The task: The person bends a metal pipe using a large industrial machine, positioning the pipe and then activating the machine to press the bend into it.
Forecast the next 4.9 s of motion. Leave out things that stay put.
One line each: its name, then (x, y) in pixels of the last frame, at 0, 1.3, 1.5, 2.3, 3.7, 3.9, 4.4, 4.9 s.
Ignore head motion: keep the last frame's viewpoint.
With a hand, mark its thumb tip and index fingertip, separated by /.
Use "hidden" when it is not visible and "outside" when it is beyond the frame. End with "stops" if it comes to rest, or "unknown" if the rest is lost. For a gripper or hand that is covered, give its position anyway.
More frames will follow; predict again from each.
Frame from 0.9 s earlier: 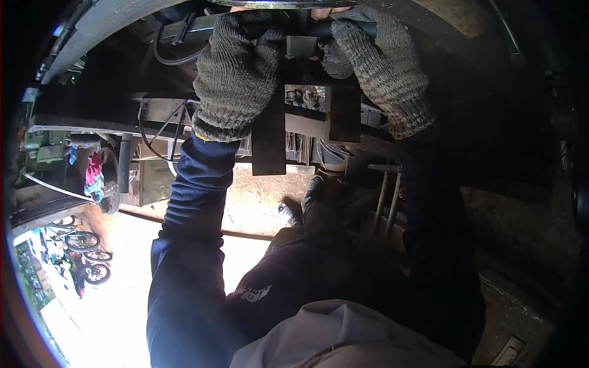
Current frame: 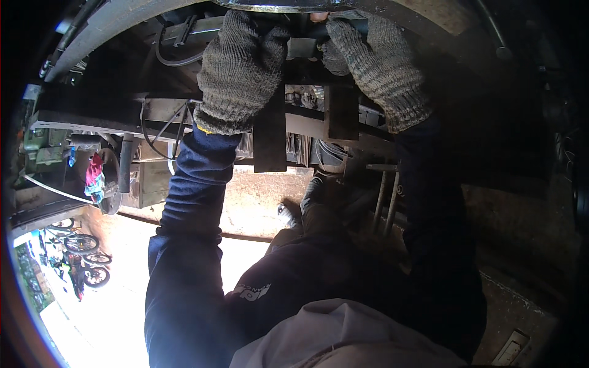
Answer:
left hand: (283, 32)/(263, 9) (287, 30)/(269, 11) (288, 30)/(269, 12) (293, 28)/(266, 24) (286, 33)/(263, 35) (288, 33)/(267, 30) (283, 33)/(262, 28) (274, 28)/(253, 26)
right hand: (331, 29)/(357, 2) (329, 30)/outside (328, 31)/outside (327, 31)/outside (327, 26)/outside (327, 25)/outside (322, 34)/(329, 9) (313, 22)/(323, 5)

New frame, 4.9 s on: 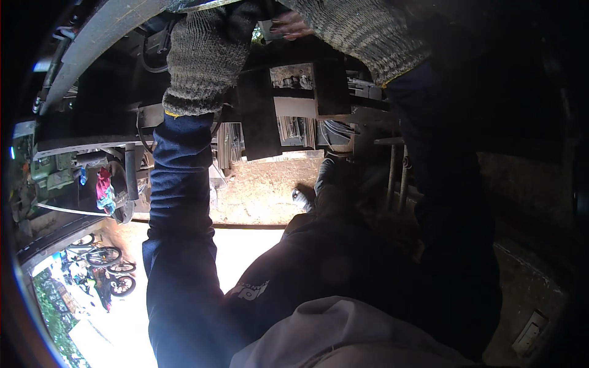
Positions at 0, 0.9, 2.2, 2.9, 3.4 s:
dark metal pipe: hidden hidden (271, 12) (292, 3) outside
left hand: (247, 14)/(228, 17) (242, 20)/(215, 17) (252, 11)/(238, 19) outside outside
right hand: (285, 0)/outside outside outside outside outside

